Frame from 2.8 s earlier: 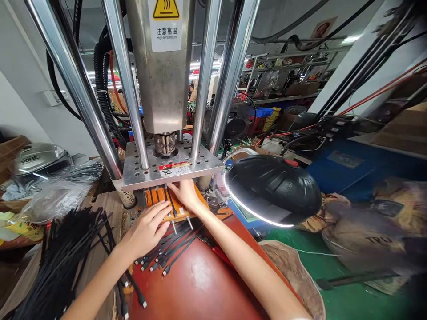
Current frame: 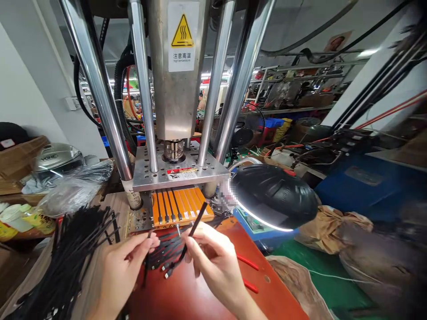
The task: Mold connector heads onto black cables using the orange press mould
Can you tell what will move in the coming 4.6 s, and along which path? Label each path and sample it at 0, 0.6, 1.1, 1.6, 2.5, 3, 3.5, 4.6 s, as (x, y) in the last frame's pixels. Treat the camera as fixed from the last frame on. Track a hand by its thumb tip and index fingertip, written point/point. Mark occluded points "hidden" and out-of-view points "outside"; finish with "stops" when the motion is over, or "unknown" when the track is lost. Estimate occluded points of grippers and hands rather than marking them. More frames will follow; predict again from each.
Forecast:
black flat cable: (193, 230) (183, 228) (193, 218) hidden hidden (191, 208) (191, 203) (191, 203)
black flat cable: (147, 253) (174, 232) (189, 244) hidden hidden (185, 210) (184, 204) (184, 204)
black flat cable: hidden hidden hidden hidden hidden hidden (123, 277) (137, 249)
left hand: (150, 239)/(155, 236) (166, 251)/(173, 249) (197, 233)/(198, 240) (199, 252)/(206, 253) (204, 221)/(187, 202) (187, 184)/(184, 181) (142, 208)/(139, 211) (142, 241)/(144, 236)
right hand: (185, 240)/(180, 245) (172, 240)/(168, 247) (187, 219)/(188, 224) unknown

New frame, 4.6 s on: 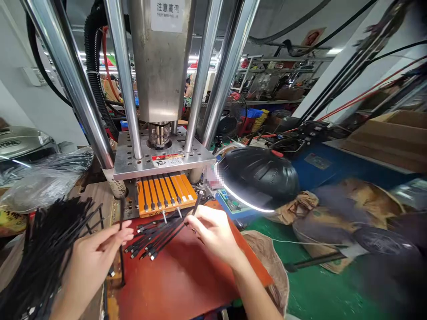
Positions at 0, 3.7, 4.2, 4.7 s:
black flat cable: (121, 240) (186, 191) (178, 181) (178, 181)
black flat cable: (193, 214) hidden (184, 180) (184, 180)
left hand: (125, 232)/(128, 227) (186, 164)/(182, 163) (175, 190)/(178, 182) (173, 227)/(178, 209)

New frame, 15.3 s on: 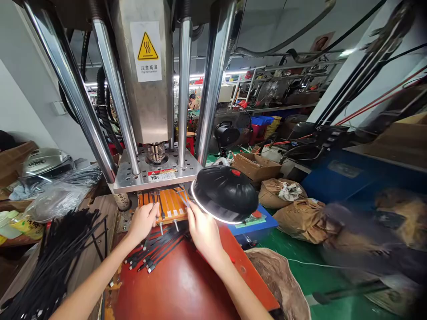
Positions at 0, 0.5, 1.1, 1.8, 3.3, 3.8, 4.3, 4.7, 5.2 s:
bunch of molded black cables: (149, 203) (145, 239) (148, 256) (151, 262) (154, 251) (157, 254) (160, 281) (163, 287) (165, 286)
bunch of molded black cables: (185, 199) (181, 244) (173, 253) hidden hidden hidden hidden hidden hidden
left hand: (158, 203)/(158, 218) (149, 254)/(157, 267) (152, 277)/(162, 278) (158, 283)/(160, 297) (149, 290)/(155, 280) (158, 301)/(164, 286) outside outside outside
right hand: (190, 214)/(184, 207) (184, 270)/(178, 254) (168, 280)/(166, 280) (179, 269)/(170, 262) (153, 237)/(156, 255) (160, 233)/(164, 250) (164, 251)/(172, 275) (166, 259)/(176, 283) (169, 266)/(173, 288)

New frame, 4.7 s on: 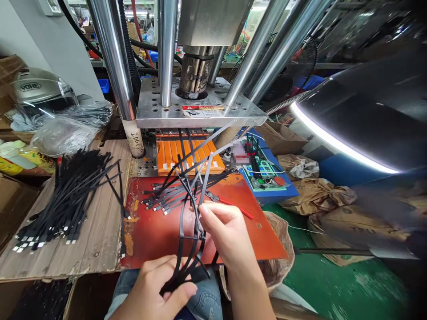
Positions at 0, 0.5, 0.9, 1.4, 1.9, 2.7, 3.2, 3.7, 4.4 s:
bunch of molded black cables: (190, 229) (191, 229) (190, 230) (192, 241) (193, 240) (217, 204) (138, 188) (66, 181) (70, 185)
left hand: (192, 284)/(197, 266) (183, 263)/(196, 266) (187, 271)/(186, 268) (183, 269)/(181, 269) (181, 264)/(172, 261) (213, 209)/(206, 193) (134, 194)/(137, 190) (51, 190)/(51, 188) (89, 188)/(58, 178)
right hand: (198, 205)/(207, 228) (200, 212)/(200, 231) (200, 216)/(200, 235) (211, 225)/(215, 244) (224, 229)/(219, 236) (252, 228)/(245, 234) unknown

